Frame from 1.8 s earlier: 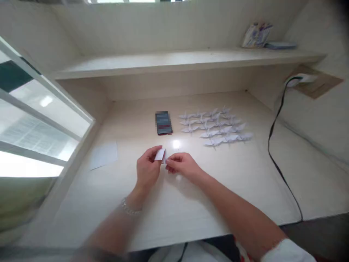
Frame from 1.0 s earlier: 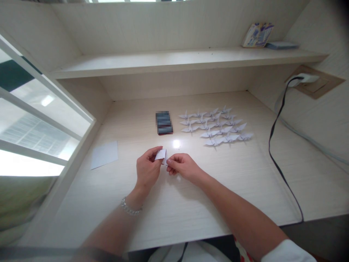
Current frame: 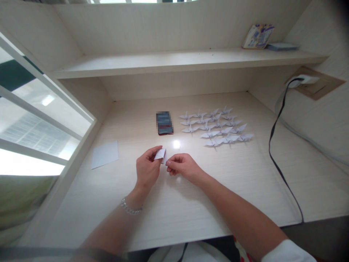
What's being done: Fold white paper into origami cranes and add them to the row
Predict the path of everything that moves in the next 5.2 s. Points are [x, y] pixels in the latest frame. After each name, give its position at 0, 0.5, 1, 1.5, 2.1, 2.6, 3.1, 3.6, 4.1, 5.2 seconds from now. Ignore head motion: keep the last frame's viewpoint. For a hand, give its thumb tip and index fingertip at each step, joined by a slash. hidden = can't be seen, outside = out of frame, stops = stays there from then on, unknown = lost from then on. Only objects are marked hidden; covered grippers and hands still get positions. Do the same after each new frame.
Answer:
partly folded white origami paper: [162, 156] [162, 156] [163, 156] [163, 156] [165, 157] [169, 160] [169, 161] [169, 161] [171, 158] [174, 157]
left hand: [163, 155]/[161, 147] [164, 154]/[162, 147] [165, 154]/[162, 147] [165, 154]/[162, 147] [168, 155]/[167, 149] [170, 161]/[171, 151] [170, 161]/[171, 155] [171, 160]/[171, 156] [168, 153]/[172, 155] [171, 158]/[173, 156]
right hand: [166, 162]/[167, 166] [167, 164]/[168, 167] [166, 162]/[169, 166] [168, 163]/[168, 166] [173, 154]/[173, 154] [175, 159]/[173, 155] [176, 158]/[174, 155] [173, 157]/[172, 156] [172, 156]/[174, 157] [174, 154]/[173, 156]

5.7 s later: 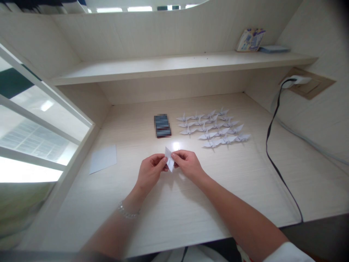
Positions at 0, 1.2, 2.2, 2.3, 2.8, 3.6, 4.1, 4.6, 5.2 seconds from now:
partly folded white origami paper: [170, 159] [169, 165] [174, 173] [174, 173] [170, 162] [171, 162] [172, 159] stops
left hand: [169, 160]/[170, 158] [170, 162]/[171, 164] [176, 171]/[175, 174] [175, 170]/[175, 174] [169, 161]/[171, 159] [171, 162]/[170, 158] [171, 164]/[169, 156] stops

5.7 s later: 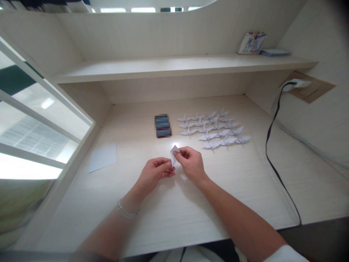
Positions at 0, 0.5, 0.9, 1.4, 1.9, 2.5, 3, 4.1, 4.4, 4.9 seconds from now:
partly folded white origami paper: [174, 156] [174, 154] [175, 153] [174, 154] [172, 158] [174, 154] [170, 159] [172, 156] [169, 160] [169, 163]
left hand: [173, 165]/[174, 164] [176, 165]/[176, 169] [176, 169]/[175, 168] [173, 165]/[173, 166] [170, 161]/[170, 166] [171, 163]/[171, 167] [167, 159]/[167, 163] [167, 159]/[166, 155] [166, 160]/[166, 158] [165, 160]/[166, 159]
right hand: [176, 153]/[175, 154] [177, 152]/[175, 156] [177, 152]/[176, 155] [176, 152]/[174, 156] [174, 155]/[172, 157] [176, 152]/[175, 155] [172, 157]/[170, 158] [173, 154]/[172, 155] [171, 159]/[167, 157] [171, 160]/[169, 158]

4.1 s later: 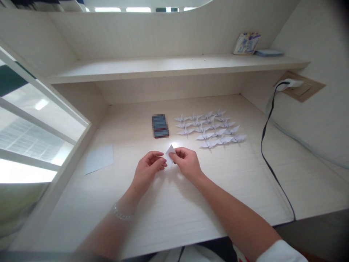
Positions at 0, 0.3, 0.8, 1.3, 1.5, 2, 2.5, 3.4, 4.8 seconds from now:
partly folded white origami paper: [170, 156] [166, 160] [166, 163] [166, 161] [167, 161] [170, 161] [169, 163] [170, 163] [166, 166]
left hand: [165, 159]/[164, 156] [164, 160]/[163, 158] [163, 161]/[164, 159] [166, 160]/[164, 158] [166, 161]/[166, 163] [169, 163]/[169, 165] [167, 164]/[168, 166] [165, 163]/[166, 167] [164, 161]/[164, 164]
right hand: [171, 154]/[170, 155] [168, 159]/[165, 157] [169, 160]/[166, 158] [168, 158]/[172, 157] [169, 159]/[172, 152] [168, 161]/[167, 162] [169, 158]/[168, 159] [171, 155]/[172, 156] [169, 162]/[169, 164]

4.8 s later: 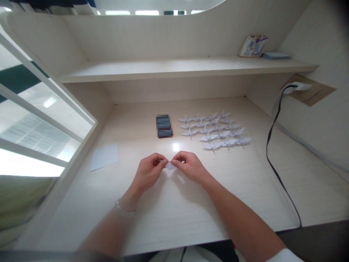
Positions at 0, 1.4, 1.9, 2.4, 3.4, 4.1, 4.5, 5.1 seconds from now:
partly folded white origami paper: [170, 165] [169, 161] [163, 159] [170, 166] [170, 160] [170, 156] stops
left hand: [168, 161]/[167, 163] [167, 161]/[168, 161] [161, 157]/[161, 157] [168, 165]/[170, 167] [168, 160]/[168, 161] [169, 159]/[170, 160] stops
right hand: [172, 162]/[173, 164] [172, 162]/[169, 163] [177, 159]/[175, 160] [175, 164]/[174, 167] [174, 158]/[174, 158] [174, 156]/[171, 152] [173, 157]/[171, 152] [173, 156]/[174, 156]

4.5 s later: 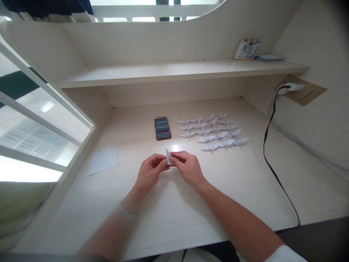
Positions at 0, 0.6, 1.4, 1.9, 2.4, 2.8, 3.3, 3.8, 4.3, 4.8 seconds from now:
partly folded white origami paper: [168, 157] [170, 156] [166, 158] [166, 159] [166, 157] [165, 159] [169, 163] [170, 165] [170, 165] [167, 161]
right hand: [172, 159]/[169, 154] [171, 158]/[173, 158] [168, 162]/[168, 159] [169, 162]/[167, 159] [170, 161]/[167, 160] [170, 162]/[166, 161] [170, 160]/[171, 157] stops

